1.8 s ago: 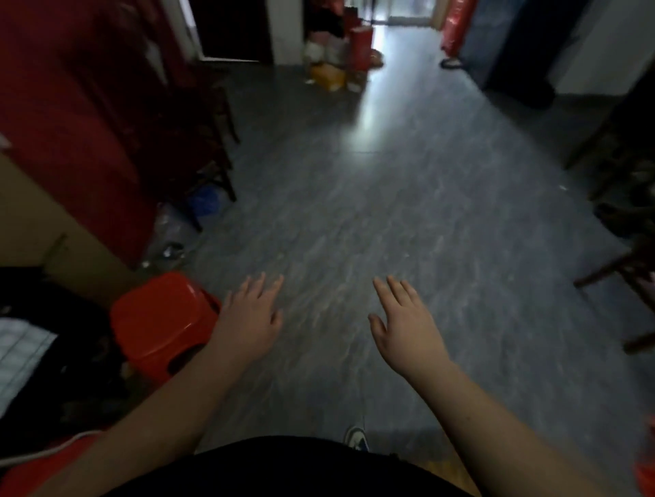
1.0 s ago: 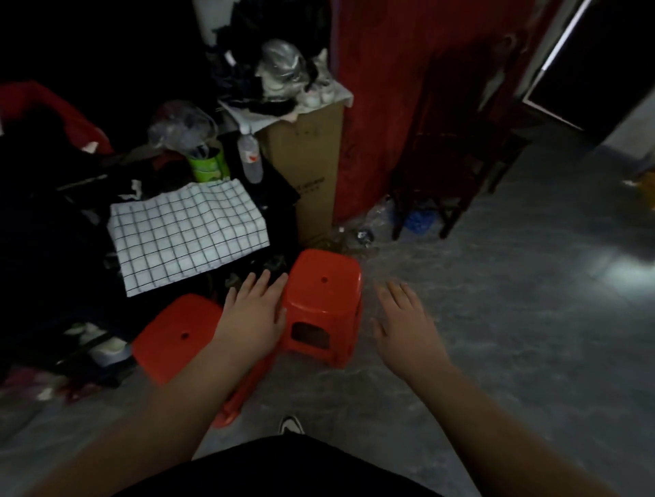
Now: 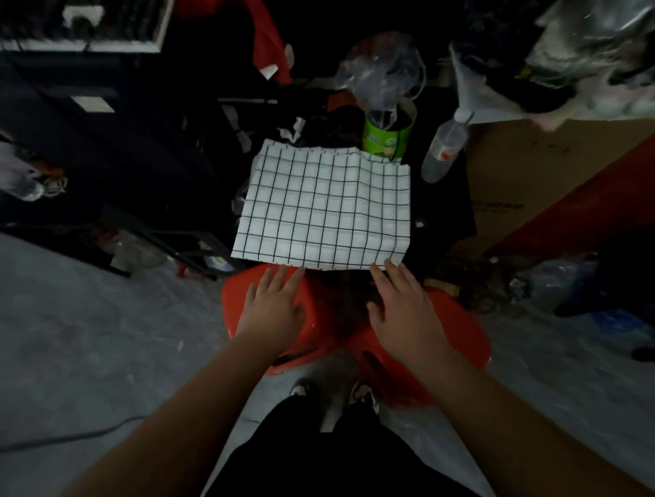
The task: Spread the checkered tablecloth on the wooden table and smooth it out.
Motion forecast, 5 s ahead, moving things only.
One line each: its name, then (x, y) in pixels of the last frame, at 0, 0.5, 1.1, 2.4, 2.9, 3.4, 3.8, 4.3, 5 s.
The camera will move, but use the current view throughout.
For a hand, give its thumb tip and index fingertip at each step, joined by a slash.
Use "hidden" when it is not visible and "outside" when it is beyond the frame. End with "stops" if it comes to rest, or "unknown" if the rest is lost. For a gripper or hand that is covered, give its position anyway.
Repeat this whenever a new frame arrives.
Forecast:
white checkered tablecloth: (325, 207) (325, 207) (323, 208) (323, 106) (231, 154) outside hidden hidden hidden
left hand: (300, 302)/(300, 262) (298, 292)/(296, 272) (286, 254)/(295, 255) (187, 78)/(217, 85) outside unknown
right hand: (371, 298)/(377, 259) (339, 290)/(350, 267) (349, 259)/(345, 259) (390, 63)/(373, 53) (362, 92)/(311, 87) unknown

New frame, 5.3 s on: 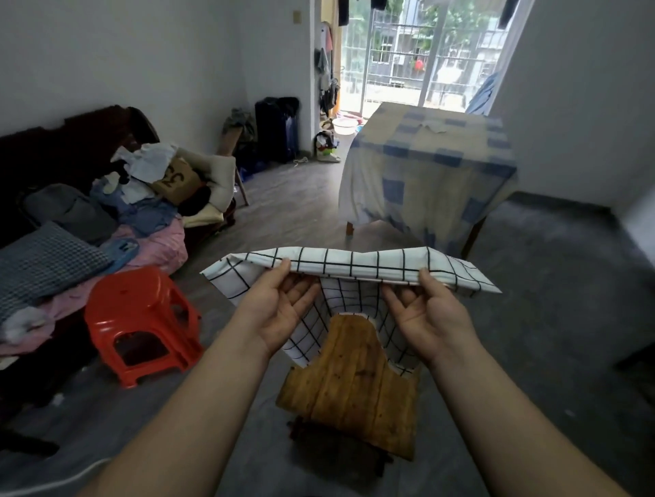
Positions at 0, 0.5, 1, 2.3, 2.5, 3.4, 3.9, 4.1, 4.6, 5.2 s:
white checkered tablecloth: (351, 279) (370, 263) (392, 294) (390, 295) (382, 295) (379, 308) (380, 300) (374, 297) (382, 305) (388, 306)
left hand: (293, 262)/(303, 257) (303, 266)/(311, 279) (391, 253)/(397, 246) (394, 240)/(397, 241) (387, 233)/(390, 235) (368, 211)/(374, 213) (375, 208)/(381, 210) (370, 223)/(377, 216) (378, 233)/(402, 218) (390, 221)/(414, 221)
right hand: (417, 270)/(407, 259) (394, 249)/(389, 244) (415, 255)/(409, 267) (446, 250)/(450, 234) (420, 254)/(418, 244) (422, 226)/(414, 227) (431, 245)/(437, 245) (445, 237)/(440, 233) (445, 224)/(432, 217) (450, 223)/(439, 213)

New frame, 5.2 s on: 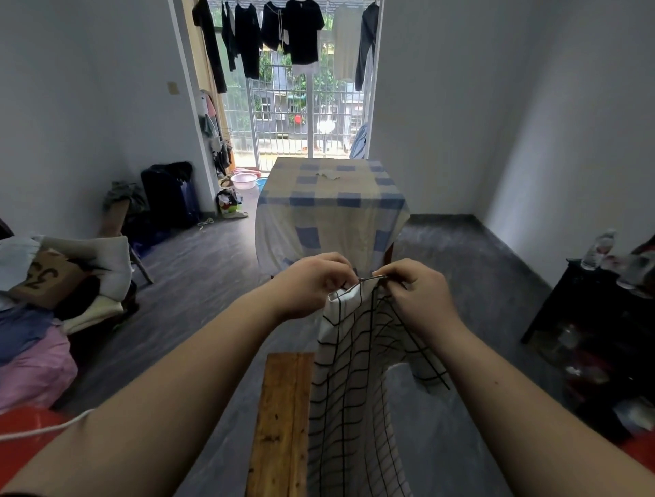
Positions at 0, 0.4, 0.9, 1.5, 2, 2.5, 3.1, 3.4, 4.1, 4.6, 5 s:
white checkered tablecloth: (356, 384) (358, 343) (331, 307) (288, 312) (294, 308) (311, 284) (318, 236) (319, 228) (320, 272) (331, 353) (319, 400)
left hand: (333, 293)/(357, 290) (296, 240)/(297, 241) (246, 204)/(240, 207) (210, 208)/(197, 204) (211, 237)/(197, 241) (238, 174)/(238, 177) (252, 102)/(253, 105) (251, 112)/(254, 113) (236, 230)/(240, 228) (241, 345)/(245, 343) (250, 445)/(254, 440)
right hand: (388, 282)/(376, 276) (418, 250)/(407, 247) (376, 193)/(371, 192) (348, 174)/(339, 177) (368, 183)/(363, 182) (373, 165)/(373, 171) (378, 109)/(377, 112) (382, 118)/(379, 122) (381, 241)/(376, 241) (391, 348)/(384, 345) (408, 441)/(398, 435)

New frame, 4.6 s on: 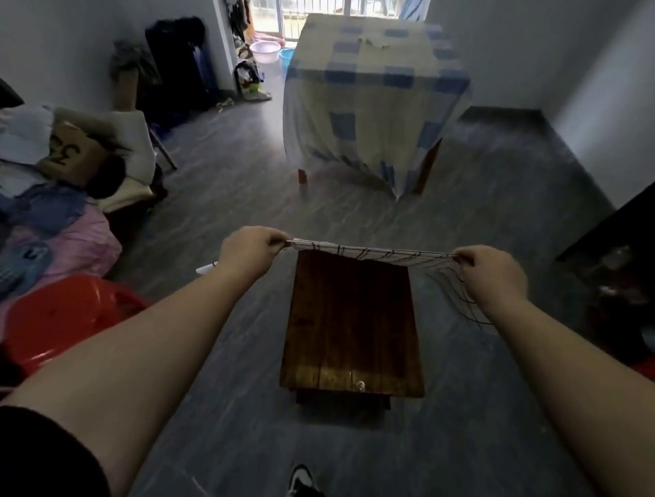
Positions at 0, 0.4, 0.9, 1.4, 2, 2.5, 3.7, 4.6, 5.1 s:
white checkered tablecloth: (374, 255) (357, 297) (350, 334) (350, 344) (356, 329) (356, 329) (356, 329) (367, 333) (364, 329)
left hand: (286, 239)/(290, 237) (296, 333)/(299, 330) (293, 410)/(298, 405) (292, 447)/(300, 440) (301, 448)/(306, 426) (311, 434)/(319, 413) (412, 398)/(413, 379) (414, 397)/(415, 379) (413, 399)/(414, 367)
right hand: (460, 257)/(449, 252) (455, 347)/(445, 340) (438, 431)/(427, 422) (418, 460)/(409, 449) (395, 460)/(392, 439) (399, 450)/(397, 429) (453, 416)/(457, 400) (455, 396)/(459, 396) (432, 411)/(435, 379)

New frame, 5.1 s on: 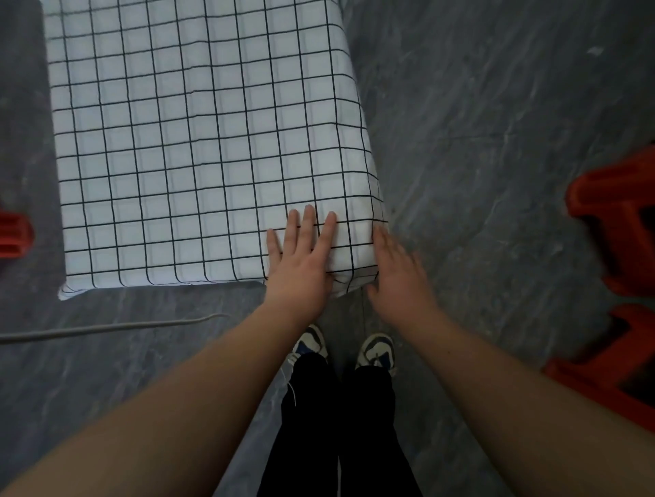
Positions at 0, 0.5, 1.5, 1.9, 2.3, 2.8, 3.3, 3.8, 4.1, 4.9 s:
white checkered tablecloth: (210, 143) (204, 144) (224, 171) (210, 150) (202, 146) (202, 143) (200, 143) (204, 122) stops
left hand: (330, 269)/(328, 210) (331, 270)/(326, 211) (328, 277)/(337, 207) (338, 269)/(332, 219) (334, 264)/(329, 219) (336, 270)/(328, 217) (336, 273)/(328, 217) (337, 275)/(328, 213) (280, 287)/(273, 222) (72, 335)/(38, 275)
right hand: (369, 281)/(379, 225) (386, 283)/(398, 238) (399, 283)/(395, 278) (359, 294)/(379, 238) (363, 263)/(357, 231) (331, 266)/(356, 225) (328, 267)/(330, 244) (324, 271)/(357, 228) (325, 275)/(363, 206) (113, 315)/(109, 250)

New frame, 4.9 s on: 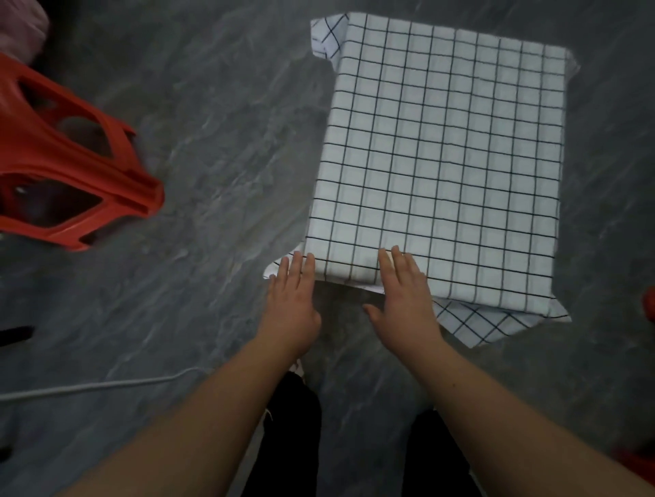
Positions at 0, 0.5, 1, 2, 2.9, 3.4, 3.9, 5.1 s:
white checkered tablecloth: (442, 164) (440, 170) (442, 173) (448, 166) (448, 166) (448, 166) (448, 166) (444, 144)
left hand: (310, 310)/(305, 252) (305, 279)/(303, 243) (304, 272)/(312, 264) (185, 240)/(186, 143) outside outside outside (338, 26)/(370, 24)
right hand: (363, 302)/(386, 249) (326, 281)/(327, 232) (332, 276)/(326, 235) (371, 202)/(373, 83) outside outside outside (364, 9)/(394, 11)

